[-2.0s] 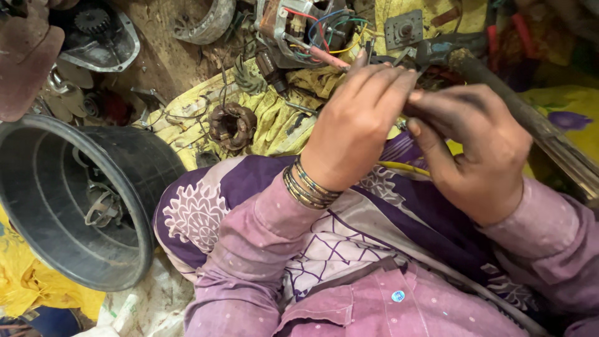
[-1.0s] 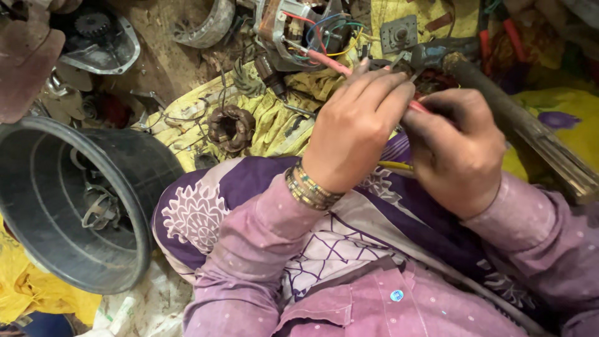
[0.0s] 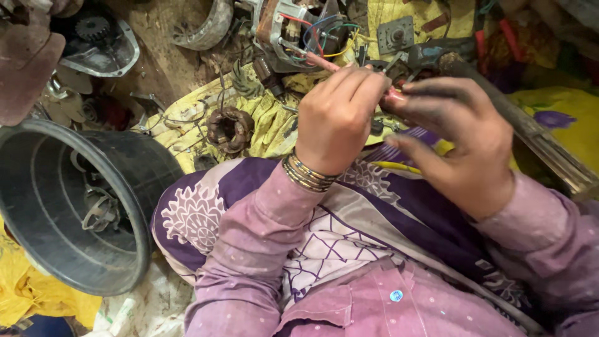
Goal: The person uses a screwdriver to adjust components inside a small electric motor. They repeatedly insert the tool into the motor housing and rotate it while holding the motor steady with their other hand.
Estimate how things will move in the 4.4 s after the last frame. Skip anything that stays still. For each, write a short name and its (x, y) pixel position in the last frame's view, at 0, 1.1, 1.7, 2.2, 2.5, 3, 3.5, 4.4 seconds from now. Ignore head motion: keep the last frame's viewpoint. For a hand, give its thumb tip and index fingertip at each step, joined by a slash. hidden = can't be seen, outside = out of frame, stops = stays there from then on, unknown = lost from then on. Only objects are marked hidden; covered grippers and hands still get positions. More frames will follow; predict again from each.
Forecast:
left hand: (376, 92)/(383, 77) (399, 107)/(413, 74) (397, 102)/(414, 63) (396, 104)/(414, 65) (397, 103)/(412, 66) (385, 105)/(397, 63) (386, 97)/(387, 79) (384, 97)/(392, 76)
right hand: (405, 126)/(409, 97) (416, 120)/(428, 96) (413, 113)/(424, 87) (413, 115)/(422, 88) (411, 114)/(419, 89) (400, 122)/(402, 100) (399, 123)/(405, 92) (396, 121)/(397, 107)

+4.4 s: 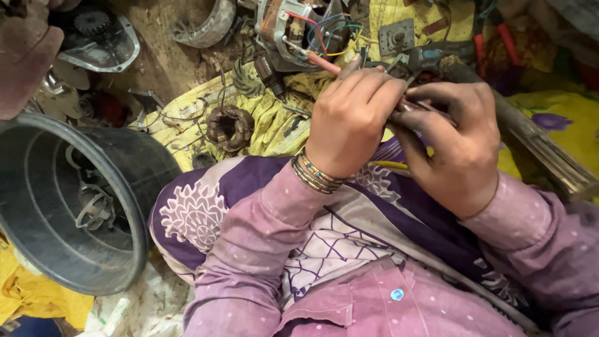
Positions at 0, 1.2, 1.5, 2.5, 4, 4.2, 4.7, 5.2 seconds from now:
left hand: (390, 100)/(400, 79) (400, 98)/(414, 69) (399, 97)/(413, 68) (382, 106)/(398, 78) (376, 102)/(386, 78) (379, 99)/(389, 78) (374, 99)/(386, 81) (379, 98)/(382, 87)
right hand: (402, 124)/(405, 109) (435, 95)/(422, 102) (432, 92)/(418, 103) (405, 125)/(404, 103) (408, 131)/(402, 108) (405, 137)/(419, 94) (417, 124)/(423, 93) (410, 128)/(417, 97)

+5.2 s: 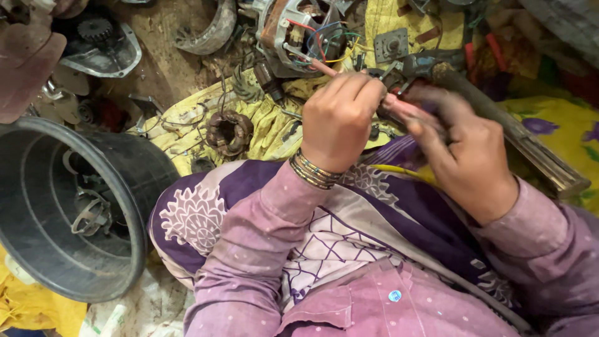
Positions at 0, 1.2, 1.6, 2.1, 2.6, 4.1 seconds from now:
left hand: (373, 98)/(376, 88) (376, 97)/(380, 79) (371, 97)/(374, 83) (374, 97)/(377, 80) (374, 93)/(379, 74) (370, 83)/(379, 65)
right hand: (403, 125)/(408, 95) (408, 119)/(408, 92) (394, 117)/(384, 97) (403, 119)/(400, 99) (402, 120)/(411, 96) (424, 117)/(420, 102)

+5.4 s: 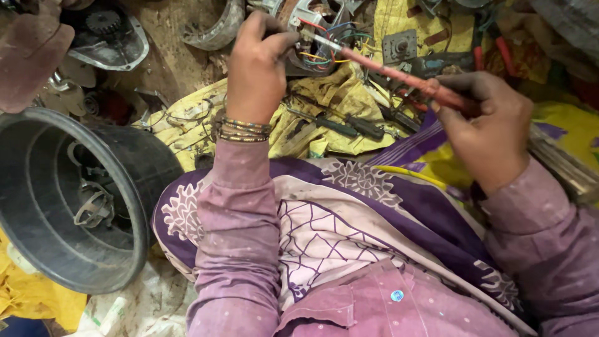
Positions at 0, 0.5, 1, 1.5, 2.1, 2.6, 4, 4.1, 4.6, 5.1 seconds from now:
red-handled screwdriver: (402, 76) (409, 61) (405, 64) (405, 62) (417, 56) (432, 44) (406, 74) (406, 74) (395, 83) (401, 73)
left hand: (287, 52)/(294, 35) (290, 53)/(295, 38) (292, 50)/(296, 43) (304, 52)/(311, 45) (289, 34)/(283, 27) (304, 15)/outside (332, 44)/outside stops
right hand: (438, 102)/(443, 84) (436, 99)/(443, 78) (434, 100)/(441, 79) (434, 100)/(440, 79) (438, 98)/(445, 75) (446, 89)/(449, 67) (427, 107)/(437, 75) (426, 105)/(435, 73) (417, 109)/(417, 75) (418, 105)/(421, 77)

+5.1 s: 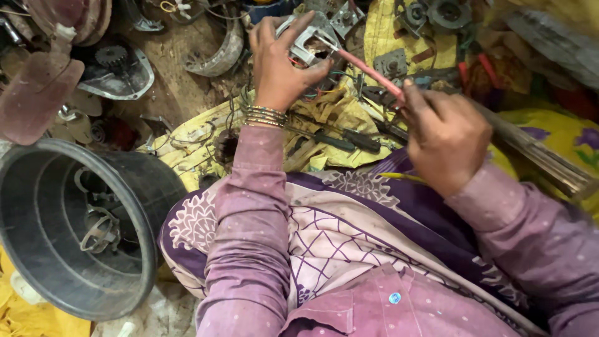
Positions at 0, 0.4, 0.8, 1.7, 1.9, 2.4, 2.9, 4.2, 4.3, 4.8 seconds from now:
red-handled screwdriver: (389, 86) (395, 91) (392, 85) (396, 82) (403, 82) (393, 86) (390, 78) (397, 74) (400, 72) (401, 78)
left hand: (325, 67)/(310, 17) (325, 66)/(309, 14) (323, 66)/(311, 15) (322, 64)/(309, 15) (324, 66)/(308, 15) (337, 73)/(333, 15) (380, 80)/(389, 58) (387, 81)/(396, 57) (384, 83)/(394, 58) (381, 83)/(394, 61)
right hand: (407, 114)/(408, 88) (424, 96)/(403, 102) (413, 107)/(416, 80) (417, 106)/(419, 94) (424, 102)/(439, 84) (411, 115)/(404, 107) (418, 102)/(426, 84) (436, 101)/(441, 83) (436, 105)/(433, 90) (431, 107)/(431, 87)

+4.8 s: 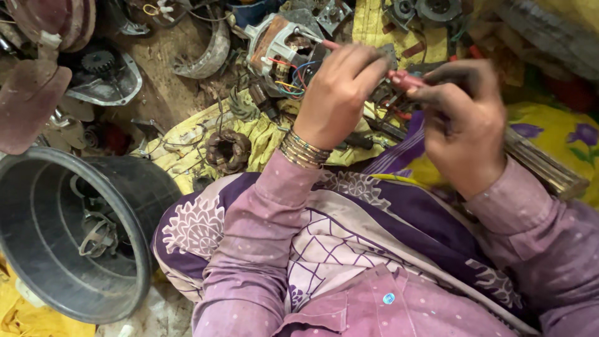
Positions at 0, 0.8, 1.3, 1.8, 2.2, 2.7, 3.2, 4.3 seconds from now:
red-handled screwdriver: (388, 75) (386, 74) (389, 70) (387, 76) (388, 77) (420, 60) (411, 58) (405, 63)
small electric motor with colored wires: (287, 55) (287, 55) (287, 55) (287, 55) (287, 55) (309, 54) (322, 58) (327, 53)
left hand: (370, 81)/(382, 58) (367, 76)/(378, 52) (356, 73)/(371, 48) (356, 71)/(369, 53) (362, 64)/(369, 45) (306, 53)/(308, 29) (299, 40)/(298, 38) (298, 31)/(297, 32)
right hand: (420, 104)/(417, 83) (424, 109)/(410, 88) (422, 105)/(415, 88) (416, 107)/(421, 90) (417, 104)/(414, 91) (436, 88)/(451, 73) (426, 83)/(437, 67) (421, 87)/(431, 70)

